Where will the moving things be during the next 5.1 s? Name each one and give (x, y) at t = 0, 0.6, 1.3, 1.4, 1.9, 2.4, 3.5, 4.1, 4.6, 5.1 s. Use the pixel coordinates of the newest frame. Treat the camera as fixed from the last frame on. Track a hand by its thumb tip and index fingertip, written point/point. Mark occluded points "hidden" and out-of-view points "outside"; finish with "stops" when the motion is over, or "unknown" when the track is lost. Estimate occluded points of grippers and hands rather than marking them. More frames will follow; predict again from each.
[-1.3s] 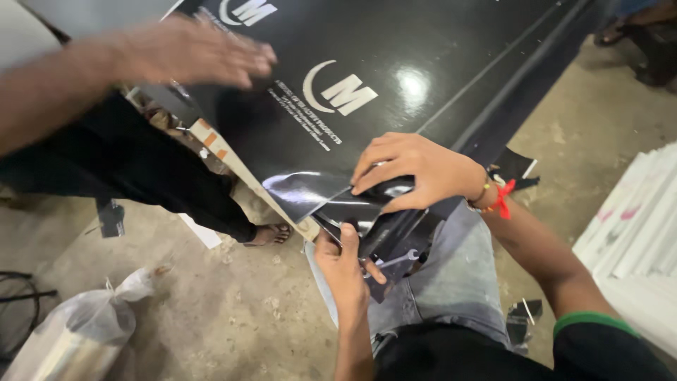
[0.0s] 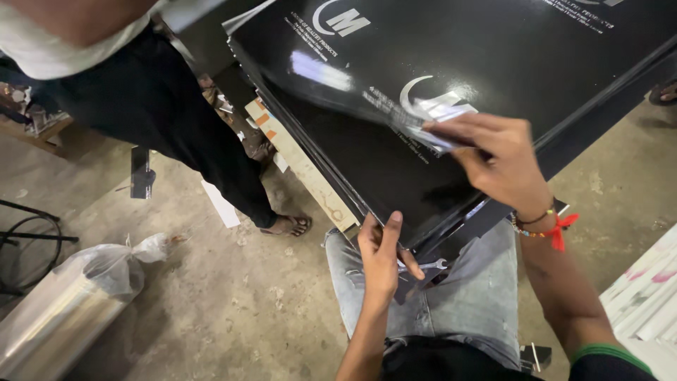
glossy black printed sheet: (391, 180) (391, 180) (457, 98) (455, 98) (465, 92) (456, 51) (440, 67) (440, 67) (440, 67) hidden
glossy black printed sheet: hidden hidden hidden hidden hidden (409, 149) (458, 119) (466, 105) (455, 73) (444, 54)
left hand: (394, 213)/(401, 204) (401, 216)/(406, 201) (401, 215)/(404, 201) (403, 212)/(404, 201) (390, 208)/(398, 207) (399, 208)/(404, 200) (410, 212)/(410, 199) (394, 208)/(403, 200) (402, 208)/(405, 196) (406, 205)/(408, 197)
right hand: (456, 149)/(432, 123) (415, 166)/(385, 143) (422, 203)/(405, 176) (426, 211)/(413, 183) (444, 203)/(426, 181) (481, 97)/(486, 91) (433, 211)/(415, 171) (445, 192)/(441, 163) (443, 180)/(437, 161) (443, 165)/(438, 152)

